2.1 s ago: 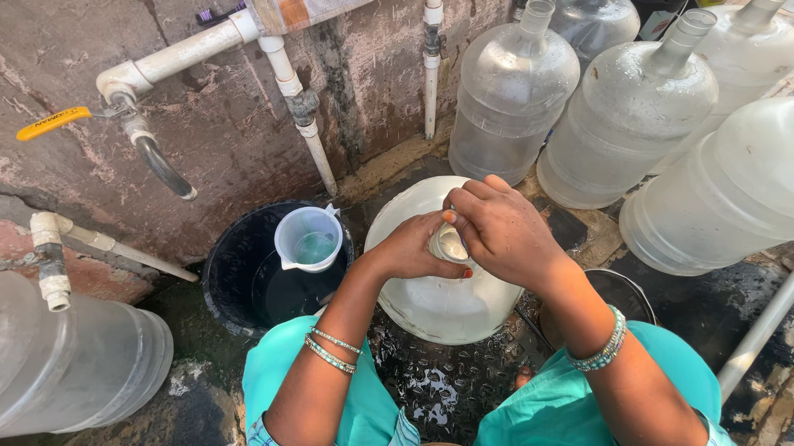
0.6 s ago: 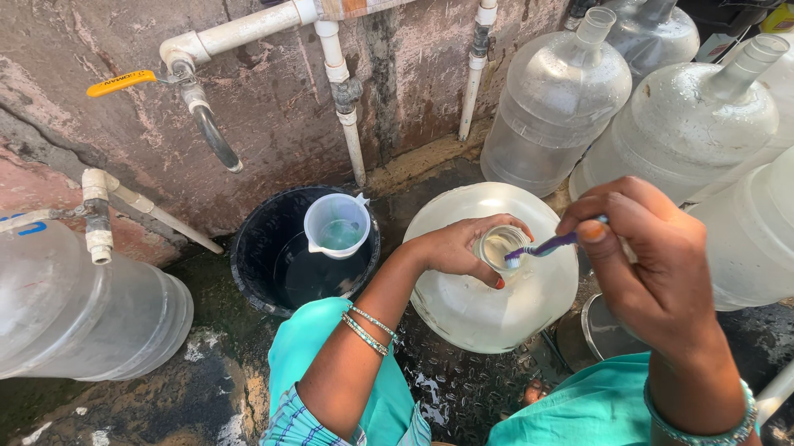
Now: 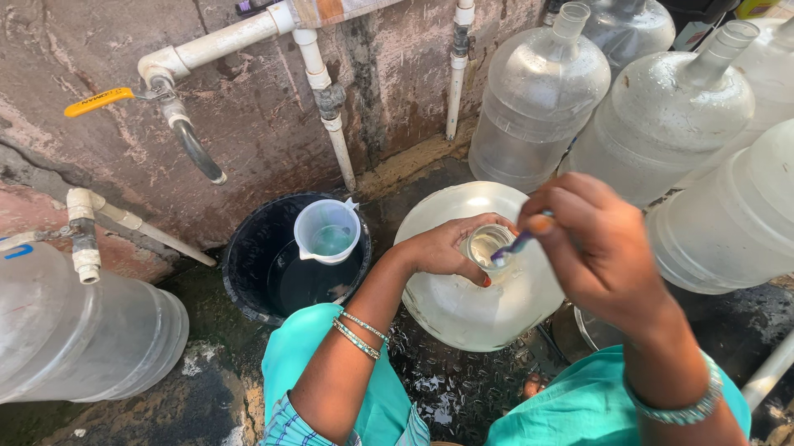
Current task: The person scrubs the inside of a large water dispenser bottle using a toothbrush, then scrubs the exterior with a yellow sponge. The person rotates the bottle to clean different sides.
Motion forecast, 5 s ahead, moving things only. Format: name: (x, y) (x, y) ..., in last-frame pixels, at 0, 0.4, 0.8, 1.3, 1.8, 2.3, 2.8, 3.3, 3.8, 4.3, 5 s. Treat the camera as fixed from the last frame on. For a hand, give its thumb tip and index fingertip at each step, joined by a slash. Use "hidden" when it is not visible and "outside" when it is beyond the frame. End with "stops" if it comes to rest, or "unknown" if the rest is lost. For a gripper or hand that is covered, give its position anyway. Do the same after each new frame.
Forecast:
purple and teal toothbrush: (519, 242) (495, 255) (496, 248) (491, 222) (501, 248) (490, 248) (507, 239) (523, 238) (530, 238) (526, 243) (510, 236)
left hand: (484, 289)/(516, 235) (476, 293)/(499, 248) (482, 290)/(507, 221) (501, 259)/(491, 202) (484, 293)/(503, 220) (483, 283)/(502, 227) (483, 274)/(508, 207) (477, 275)/(513, 223) (468, 278)/(504, 228) (468, 283)/(508, 233) (474, 289)/(497, 252)
right hand: (532, 220)/(530, 224) (487, 230)/(484, 224) (497, 223)/(496, 220) (499, 190)/(499, 200) (499, 213)/(503, 215) (487, 217)/(489, 222) (518, 218)/(518, 216) (540, 214)/(538, 216) (552, 217)/(546, 220) (547, 221)/(542, 225) (490, 262)/(484, 253)

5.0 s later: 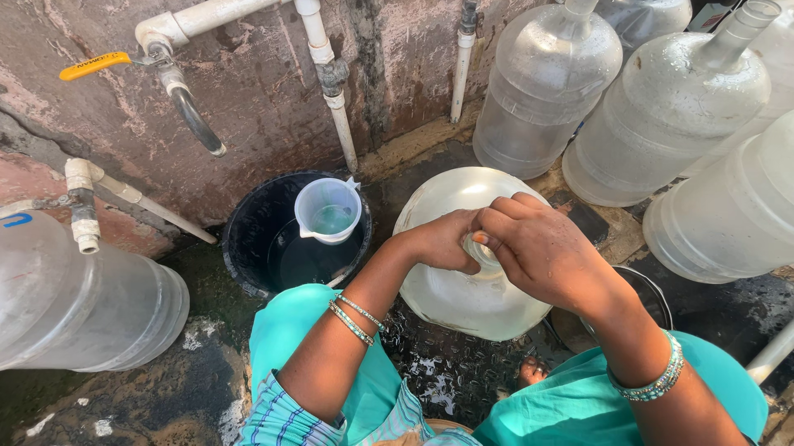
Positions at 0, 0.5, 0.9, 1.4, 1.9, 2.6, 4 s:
purple and teal toothbrush: (512, 217) (504, 214) (501, 218) (493, 237) (497, 209) (523, 214) (502, 230)
large translucent water dispenser bottle: (478, 254) (482, 245) (479, 243) (475, 253) (465, 238) (463, 247) (470, 252)
left hand: (474, 272)/(498, 235) (485, 270)/(506, 196) (470, 296)/(499, 194) (469, 298)/(480, 204) (497, 241)/(474, 189) (467, 268)/(494, 209) (471, 268)/(504, 207)
right hand: (491, 243)/(486, 233) (524, 172)/(513, 184) (527, 178)/(510, 194) (479, 207)/(483, 208) (502, 178)/(502, 180) (553, 174)/(540, 187) (511, 208)/(508, 209)

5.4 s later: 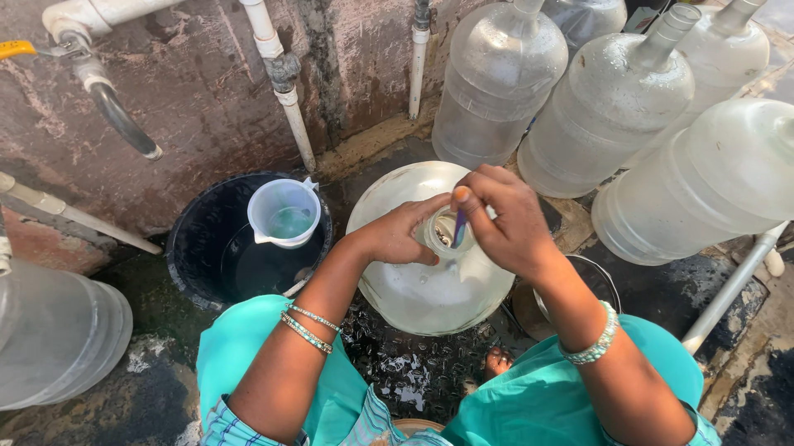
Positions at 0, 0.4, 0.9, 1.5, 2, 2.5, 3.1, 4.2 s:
purple and teal toothbrush: (460, 227) (468, 227) (459, 245) (474, 224) (467, 233) (523, 206) (510, 214) (495, 221)
large translucent water dispenser bottle: (432, 248) (439, 249) (439, 258) (446, 250) (449, 250) (437, 237) (445, 242) (447, 245)
left hand: (433, 264)/(464, 196) (437, 267)/(473, 207) (438, 280)/(467, 230) (441, 271)/(480, 206) (455, 266)/(475, 202) (467, 249)/(467, 184) (448, 263)/(472, 202) (447, 266)/(480, 205)
right hand: (458, 188)/(463, 201) (475, 187)/(477, 195) (451, 209)/(457, 216) (485, 179)/(479, 196) (463, 205)/(465, 204) (567, 164)/(557, 186) (550, 176)/(541, 189) (530, 180)/(523, 193)

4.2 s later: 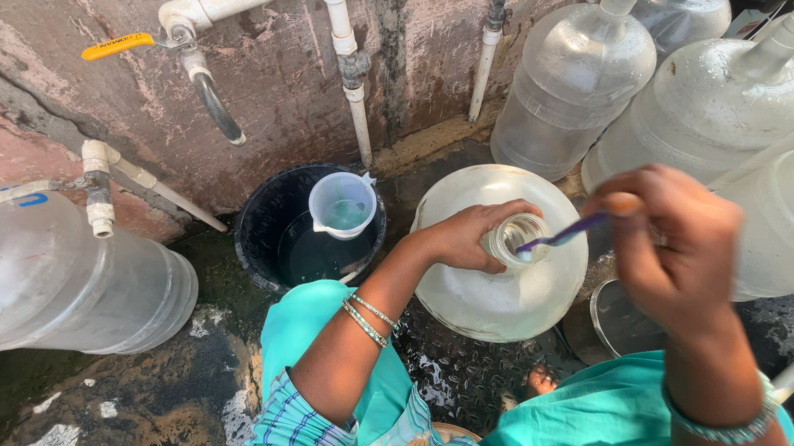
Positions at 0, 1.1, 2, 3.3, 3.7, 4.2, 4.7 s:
purple and teal toothbrush: (566, 233) (528, 248) (519, 207) (510, 215) (517, 227) (581, 219) (562, 216)
large translucent water dispenser bottle: (501, 253) (504, 259) (484, 239) (480, 244) (485, 244) stops
left hand: (498, 274)/(541, 215) (508, 282)/(537, 227) (466, 262)/(475, 166) (495, 270)/(511, 201) (494, 268)/(515, 197) (491, 259)/(521, 198) (487, 253)/(519, 201)
right hand: (612, 193)/(600, 206) (522, 205)/(525, 215) (532, 179)/(526, 186) (528, 183)/(521, 192) (529, 191)/(529, 199) (631, 191)/(622, 197) (592, 183)/(586, 187)

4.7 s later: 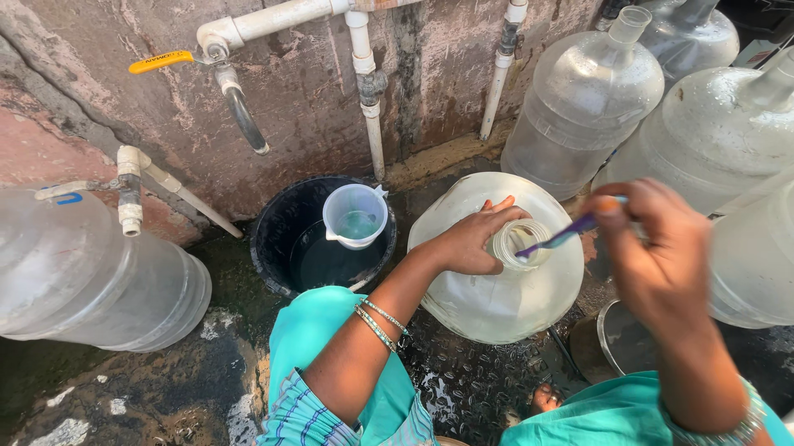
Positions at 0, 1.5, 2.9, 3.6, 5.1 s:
purple and teal toothbrush: (568, 232) (533, 257) (572, 239) (572, 248) (521, 239)
left hand: (495, 269)/(527, 218) (507, 285)/(541, 228) (529, 288)/(553, 230) (522, 294)/(555, 236) (488, 277)/(513, 203)
right hand: (597, 200)/(592, 205) (533, 221)/(535, 227) (609, 207)/(596, 217) (598, 227)/(592, 228) (522, 210)/(525, 213)

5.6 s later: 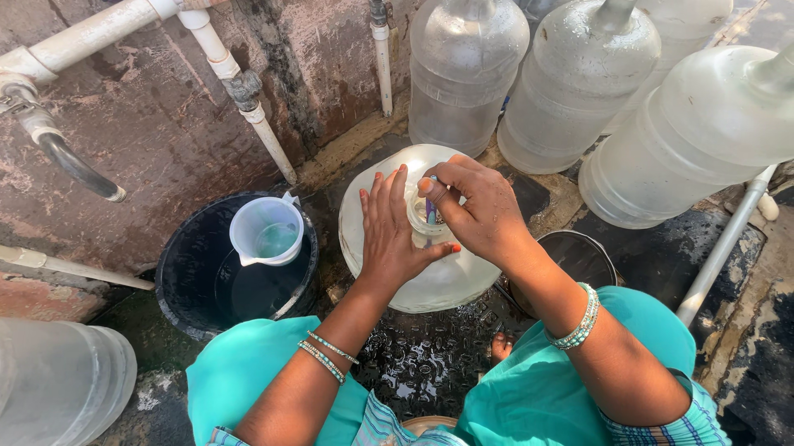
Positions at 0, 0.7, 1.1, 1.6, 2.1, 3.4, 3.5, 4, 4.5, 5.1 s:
purple and teal toothbrush: (432, 213) (429, 213) (430, 219) (453, 209) (459, 212) (449, 222) (450, 228) (450, 227) (444, 225) (439, 222)
large translucent water dispenser bottle: (422, 229) (422, 229) (423, 234) (427, 234) (426, 234) (429, 237) stops
left hand: (461, 255)/(402, 169) (360, 190)/(327, 155) (443, 254)/(439, 201) (452, 256)/(445, 194) (443, 256)/(440, 198) (445, 260)/(443, 204) (446, 261)/(445, 208) (452, 269)/(454, 210) (455, 272)/(451, 232) (454, 261)/(451, 196)
right hand: (425, 185)/(429, 184) (422, 185)/(424, 187) (422, 194)/(424, 198) (461, 178)/(463, 182) (471, 193)/(473, 197) (437, 192)/(445, 197) (428, 194)/(436, 199) (437, 196)/(442, 200) (425, 230)/(430, 223) (427, 180)/(431, 188)

